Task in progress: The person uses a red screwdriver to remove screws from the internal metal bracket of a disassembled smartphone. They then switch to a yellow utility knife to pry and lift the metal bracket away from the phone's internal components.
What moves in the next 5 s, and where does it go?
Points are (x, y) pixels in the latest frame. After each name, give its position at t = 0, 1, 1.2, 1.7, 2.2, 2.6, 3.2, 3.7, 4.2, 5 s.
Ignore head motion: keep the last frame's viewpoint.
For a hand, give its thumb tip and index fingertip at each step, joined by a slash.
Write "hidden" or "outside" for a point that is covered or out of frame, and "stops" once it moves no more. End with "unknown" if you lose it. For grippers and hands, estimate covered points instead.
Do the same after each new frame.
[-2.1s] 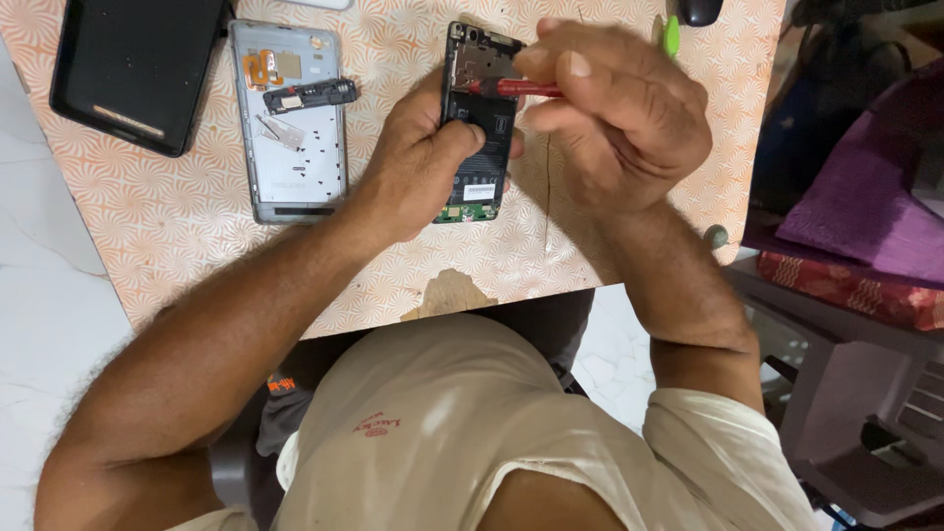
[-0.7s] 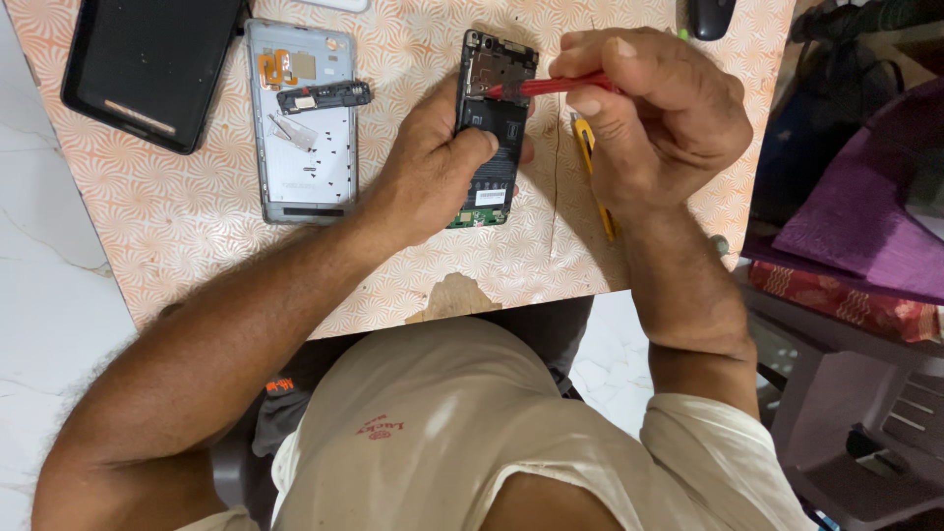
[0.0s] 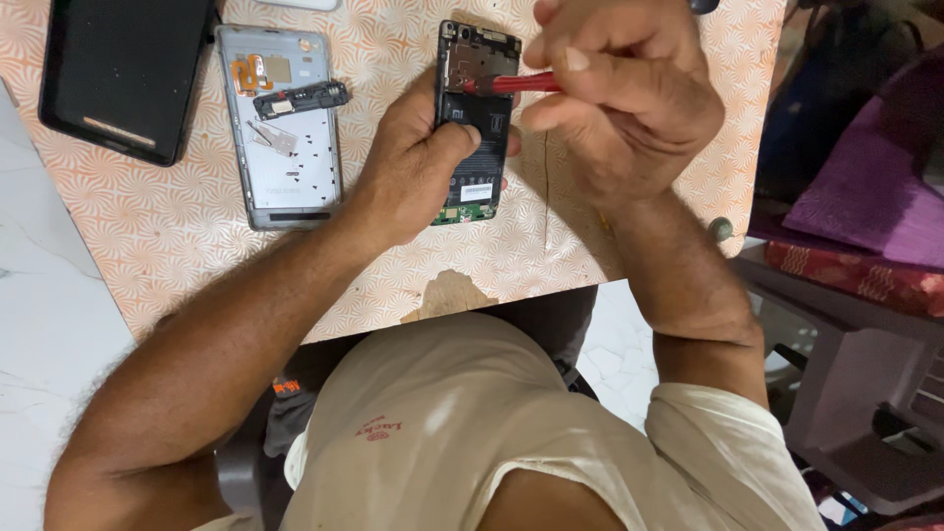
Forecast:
red screwdriver: (531, 83) (531, 73) (534, 79) (534, 75) (535, 76) (534, 74) (533, 61) (532, 81) stops
right hand: (533, 121)/(562, 64) (545, 93)/(574, 44) (540, 106)/(580, 54) (539, 91)/(562, 38) (529, 115)/(563, 60) (535, 93)/(566, 38) (548, 70)/(576, 27) (535, 94)/(564, 46) (530, 83)/(560, 47) (542, 98)/(571, 53)

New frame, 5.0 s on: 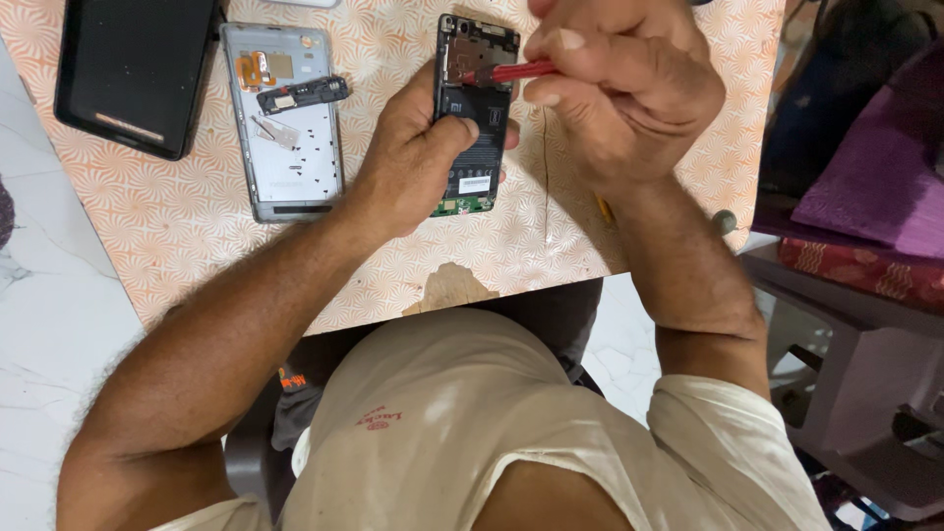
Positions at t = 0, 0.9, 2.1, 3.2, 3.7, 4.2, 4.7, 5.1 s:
opened black smartphone: (472, 115) (471, 118) (470, 116) (481, 126) (482, 141) (481, 164) stops
red screwdriver: (528, 69) (531, 60) (528, 70) (555, 28) (546, 22) (525, 43) (523, 53) (522, 64)
left hand: (462, 129)/(496, 75) (464, 130)/(496, 80) (463, 129)/(495, 77) (481, 119)/(488, 90) (475, 137)/(436, 96) (453, 107)/(424, 111) (373, 210)/(349, 145) (417, 222)/(406, 168)
right hand: (539, 88)/(565, 40) (549, 56)/(565, 5) (537, 90)/(572, 29) (629, 2)/outside outside (592, 19)/(581, 13) (488, 84)/(511, 36) (488, 107)/(495, 49)

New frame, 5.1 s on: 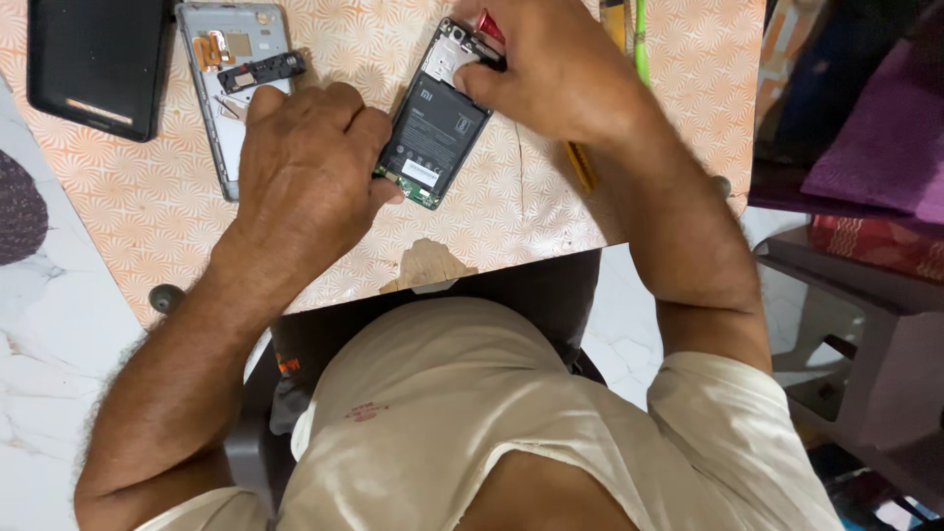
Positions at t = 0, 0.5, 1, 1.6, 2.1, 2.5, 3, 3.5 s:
opened black smartphone: (440, 114) (470, 112) (468, 83) (457, 93) (450, 81) (449, 79) (458, 76) (469, 76)
red screwdriver: (490, 27) (546, 11) outside outside outside outside outside outside
left hand: (398, 194)/(381, 138) (490, 136)/(509, 69) (473, 118)/(510, 92) (473, 128)/(511, 100) (454, 137)/(509, 81) (451, 135)/(507, 81) (444, 133)/(507, 87) (439, 137)/(509, 89)
right hand: (459, 73)/(461, 13) (487, 83)/(475, 48) (543, 70)/(503, 28) (538, 63)/(509, 25) (542, 35)/(517, 9) (545, 38)/(524, 14) (550, 52)/(529, 7) (551, 65)/(526, 13)

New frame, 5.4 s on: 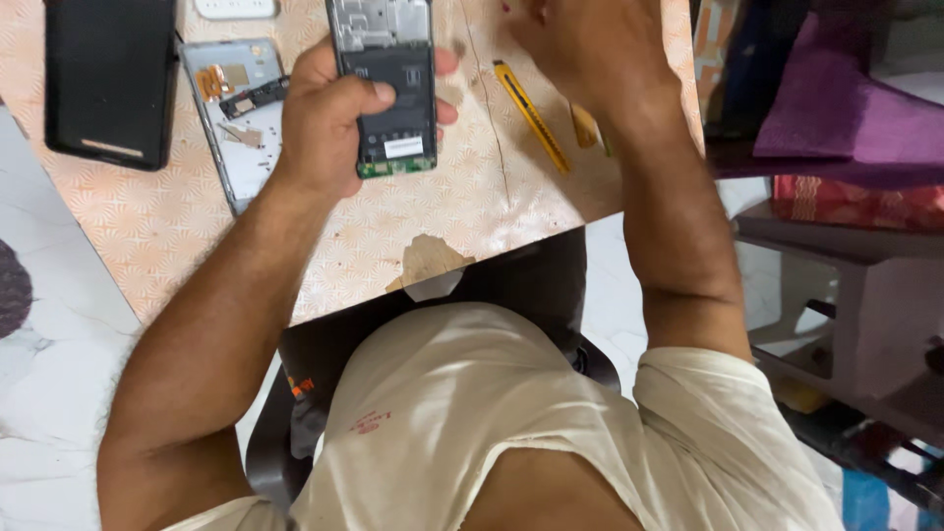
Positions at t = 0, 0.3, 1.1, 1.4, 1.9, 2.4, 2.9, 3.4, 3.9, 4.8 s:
opened black smartphone: (388, 77) (391, 78) (390, 80) (394, 87) (400, 77) (406, 87) stops
yellow utility knife: (531, 117) (510, 87) (459, 130) (529, 69) (501, 106) (455, 134) (444, 139) stops
left hand: (379, 97)/(414, 43) (378, 98)/(418, 39) (377, 108)/(420, 40) (384, 105)/(421, 41) (384, 110)/(428, 38) (394, 122)/(438, 51) (395, 120)/(437, 54) (393, 111)/(436, 50) (393, 111)/(437, 54) (390, 109)/(435, 60)

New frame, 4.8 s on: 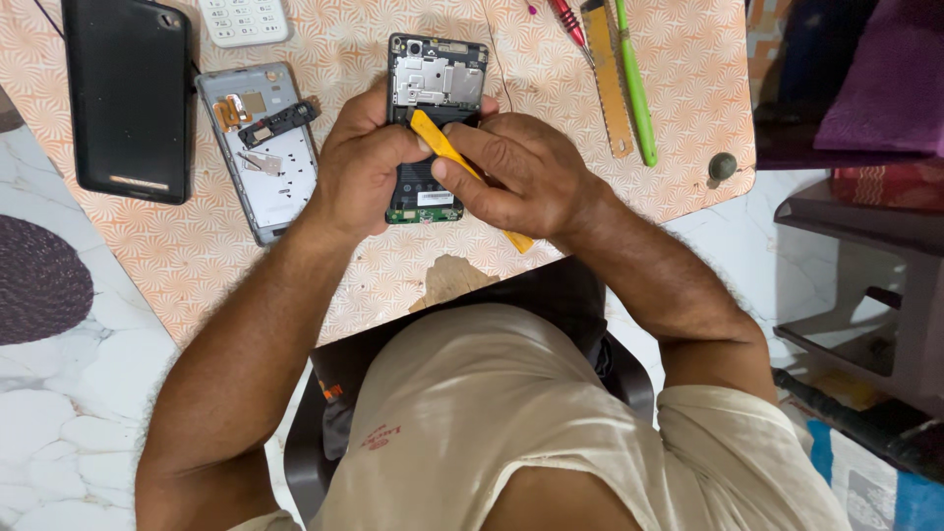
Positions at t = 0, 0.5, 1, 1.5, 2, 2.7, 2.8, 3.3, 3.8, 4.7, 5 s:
yellow utility knife: (472, 180) (564, 150) (587, 136) (610, 119) (600, 122) (603, 109) (604, 114) (589, 144) (578, 140) (569, 130) (544, 155)
left hand: (421, 145)/(467, 93) (428, 155)/(472, 106) (428, 162)/(476, 102) (422, 154)/(467, 100) (416, 154)/(464, 113) (413, 159)/(469, 119) (413, 160)/(470, 122) (430, 154)/(467, 108) (436, 150)/(466, 103) (423, 150)/(437, 24) (418, 145)/(437, 37)
right hand: (449, 173)/(442, 163) (526, 145)/(532, 123) (553, 124)/(565, 102) (581, 115)/(581, 91) (568, 120)/(572, 96) (583, 113)/(570, 94) (584, 117)/(572, 96) (551, 132)/(570, 112) (542, 121)/(564, 105) (532, 123)/(539, 107) (509, 133)/(513, 129)

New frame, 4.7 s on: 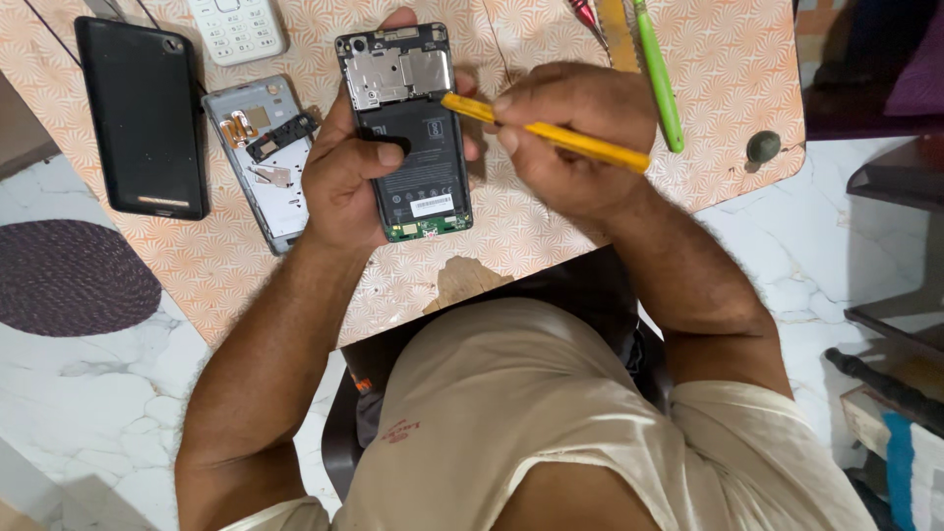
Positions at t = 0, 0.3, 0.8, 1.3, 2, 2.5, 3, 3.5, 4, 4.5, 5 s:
opened black smartphone: (407, 130) (408, 129) (403, 130) (407, 132) (401, 122) (403, 127) (413, 138) (412, 149) (411, 153) (412, 165) (441, 178)
yellow utility knife: (546, 131) (518, 161) (515, 164) (507, 164) (488, 167) (502, 167) (568, 114) (609, 70) (591, 74) (555, 74) (561, 82)
left hand: (395, 160)/(407, 25) (393, 155)/(414, 36) (396, 152)/(426, 86) (401, 151)/(428, 85) (393, 130)/(420, 70) (396, 127)/(429, 78) (403, 138)/(446, 90) (390, 127)/(442, 94) (388, 134)/(453, 112) (415, 178)/(465, 85) (431, 209)/(474, 135)
right hand: (506, 125)/(509, 109) (483, 138)/(477, 138) (481, 144)/(470, 142) (467, 146)/(466, 144) (456, 159)/(450, 148) (463, 158)/(460, 150) (521, 108)/(536, 86) (575, 71)/(589, 44) (561, 61)/(562, 22) (529, 57)/(523, 23) (522, 36)/(512, 25)

